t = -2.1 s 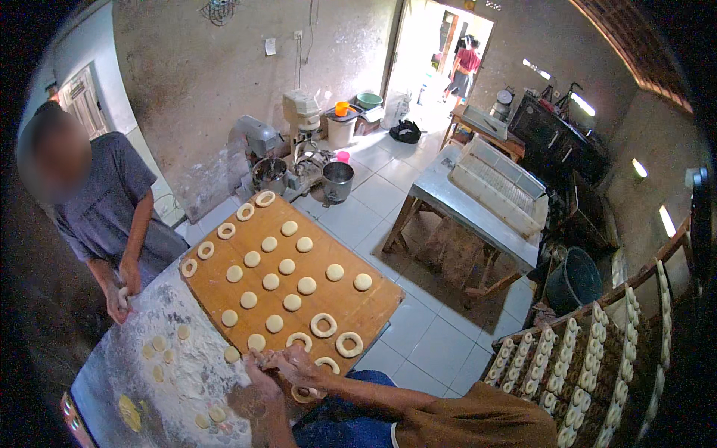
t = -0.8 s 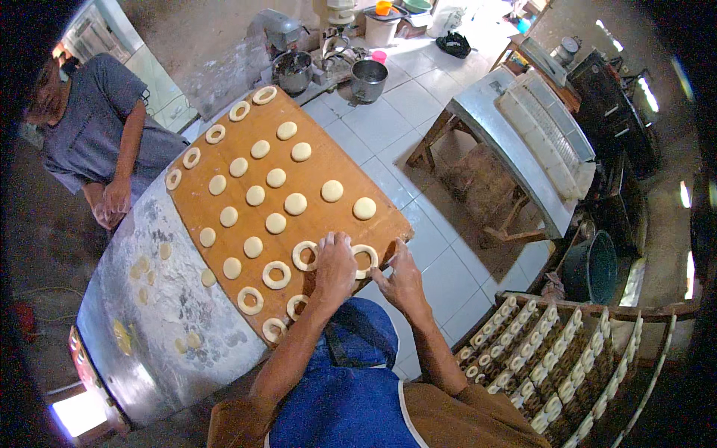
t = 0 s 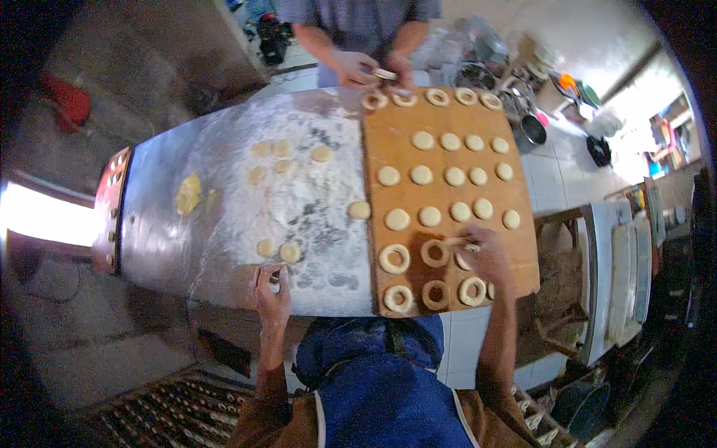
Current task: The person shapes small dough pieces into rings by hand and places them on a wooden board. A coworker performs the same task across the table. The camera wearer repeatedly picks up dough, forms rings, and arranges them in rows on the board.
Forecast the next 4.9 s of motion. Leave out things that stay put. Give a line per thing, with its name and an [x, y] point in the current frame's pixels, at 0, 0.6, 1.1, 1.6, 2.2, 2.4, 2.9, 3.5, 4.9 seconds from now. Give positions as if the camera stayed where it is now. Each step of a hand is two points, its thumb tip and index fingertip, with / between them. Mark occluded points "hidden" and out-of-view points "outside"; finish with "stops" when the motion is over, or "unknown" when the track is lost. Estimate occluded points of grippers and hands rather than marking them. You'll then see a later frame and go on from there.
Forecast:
pale dough piece: [458, 243] [300, 203] [297, 233] [296, 243] [321, 242] [341, 237] [413, 251] [488, 267] [496, 250]
pale dough piece: [511, 220] [511, 220] [511, 220] [511, 220] [511, 220] [511, 220] [511, 220] [511, 220] [348, 206]
pale dough piece: [483, 208] [483, 208] [483, 208] [483, 208] [483, 208] [483, 208] [483, 208] [483, 208] [287, 220]
left hand: [287, 271]/[284, 265] [272, 273]/[268, 269] [291, 237]/[294, 226] [295, 248]/[291, 227] [307, 225]/[317, 227] [314, 219]/[328, 226] [408, 226]/[408, 235] [481, 233]/[477, 249] [297, 221]/[291, 213]
right hand: [455, 248]/[461, 238] [309, 205]/[307, 190] [302, 241]/[312, 221] [297, 242]/[302, 222] [324, 222]/[320, 242] [342, 234]/[347, 253] [421, 237]/[419, 255] [503, 255]/[495, 265] [349, 210]/[351, 200]

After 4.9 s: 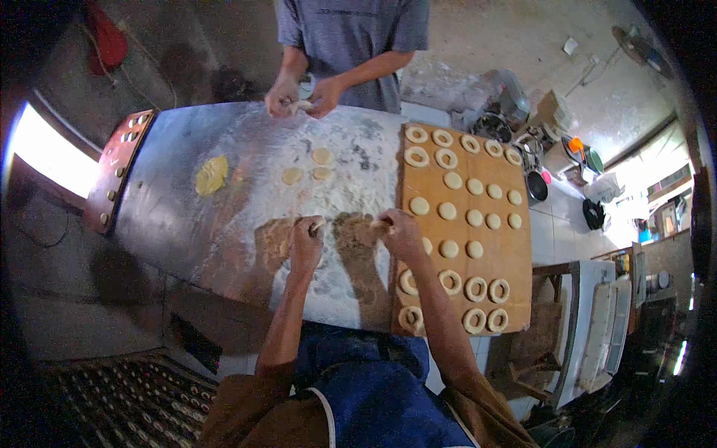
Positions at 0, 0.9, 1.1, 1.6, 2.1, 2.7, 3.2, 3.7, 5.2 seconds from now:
pale dough piece: [380, 225] [345, 219] [352, 227] [394, 236] [462, 271] [507, 308] [522, 318] stops
pale dough piece: [317, 225] [302, 225] [302, 225] [302, 225] [302, 225] [302, 225] [302, 225] [302, 225] [341, 251]
left hand: [326, 228]/[321, 220] [342, 219]/[341, 210] [349, 235]/[343, 216] [380, 224]/[388, 230] [455, 247]/[452, 259] [509, 290]/[501, 295] [524, 295]/[515, 297] [506, 310]/[510, 298] [332, 257]/[333, 233]
right hand: [380, 229]/[384, 221] [346, 225]/[362, 204] [363, 225]/[360, 211] [403, 224]/[393, 238] [470, 265]/[458, 280] [520, 300]/[503, 305] [520, 324]/[529, 322] [519, 318]/[532, 316] [359, 235]/[351, 239]

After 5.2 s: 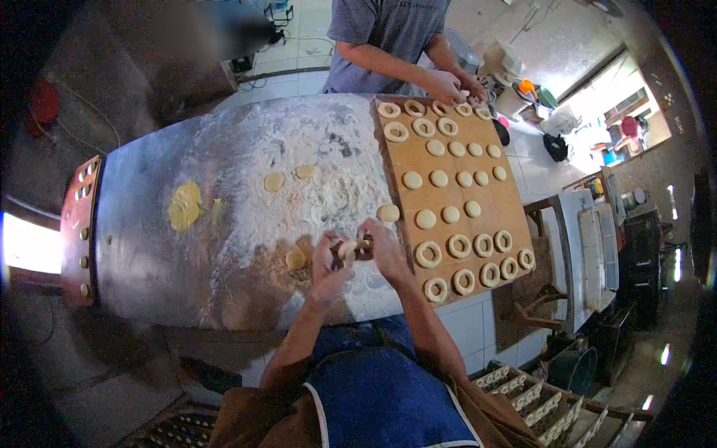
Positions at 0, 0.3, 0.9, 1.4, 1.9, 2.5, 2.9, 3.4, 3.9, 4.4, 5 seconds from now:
pale dough piece: [353, 246] [381, 239] [458, 242] [508, 255] [524, 233] stops
pale dough piece: [473, 208] [473, 208] [473, 208] [473, 208] [473, 208] [473, 208] [455, 213] [333, 202] [346, 221] [383, 222] [443, 219]
pale dough piece: [450, 214] [450, 214] [450, 214] [450, 214] [450, 214] [450, 214] [403, 225] [300, 238] [286, 234] stops
left hand: [347, 256]/[339, 231] [371, 234]/[372, 225] [458, 232]/[455, 230] [505, 234]/[497, 242] [517, 216]/[509, 220] [464, 210]/[459, 201] [407, 228]/[399, 219] [309, 234]/[295, 225] [342, 221]/[336, 209] [363, 216]/[354, 206] [422, 199]/[432, 207]
right hand: [368, 226]/[358, 231] [388, 229]/[382, 244] [471, 235]/[458, 246] [519, 245]/[504, 251] [522, 239]/[526, 236] [483, 214]/[487, 201] [451, 214]/[456, 208] [336, 207]/[342, 197] [348, 227]/[355, 203] [414, 200]/[388, 216] [456, 204]/[445, 223]

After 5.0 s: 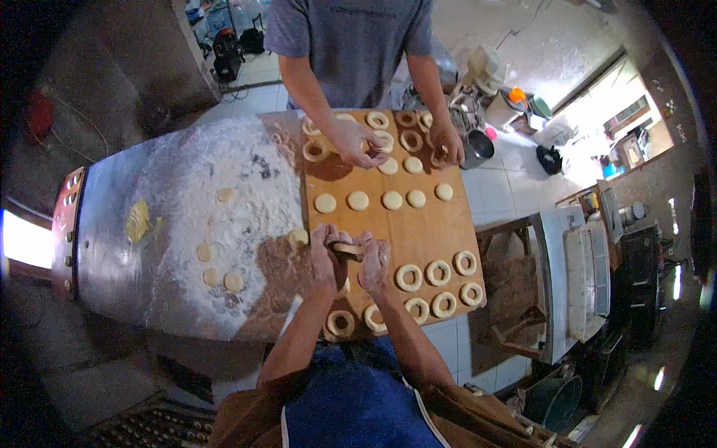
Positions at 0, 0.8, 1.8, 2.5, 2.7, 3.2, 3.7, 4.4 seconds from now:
pale dough piece: [347, 249] [428, 257] [463, 229] stops
pale dough piece: [343, 286] [343, 286] [343, 286] [336, 255] [275, 256] [209, 260] [205, 274] [252, 265]
left hand: [328, 226]/[341, 235] [410, 229]/[418, 235] [460, 224]/[449, 216] [253, 276]/[245, 271] [229, 298]/[224, 295] [221, 273]/[215, 264] [225, 268]/[220, 260] [258, 249]/[267, 252]
right hand: [363, 233]/[355, 253] [438, 248]/[429, 261] [463, 241]/[477, 224] [340, 258]/[337, 251] [287, 258]/[290, 249] [242, 259]/[247, 251] [234, 277]/[235, 253] [279, 238]/[276, 262]

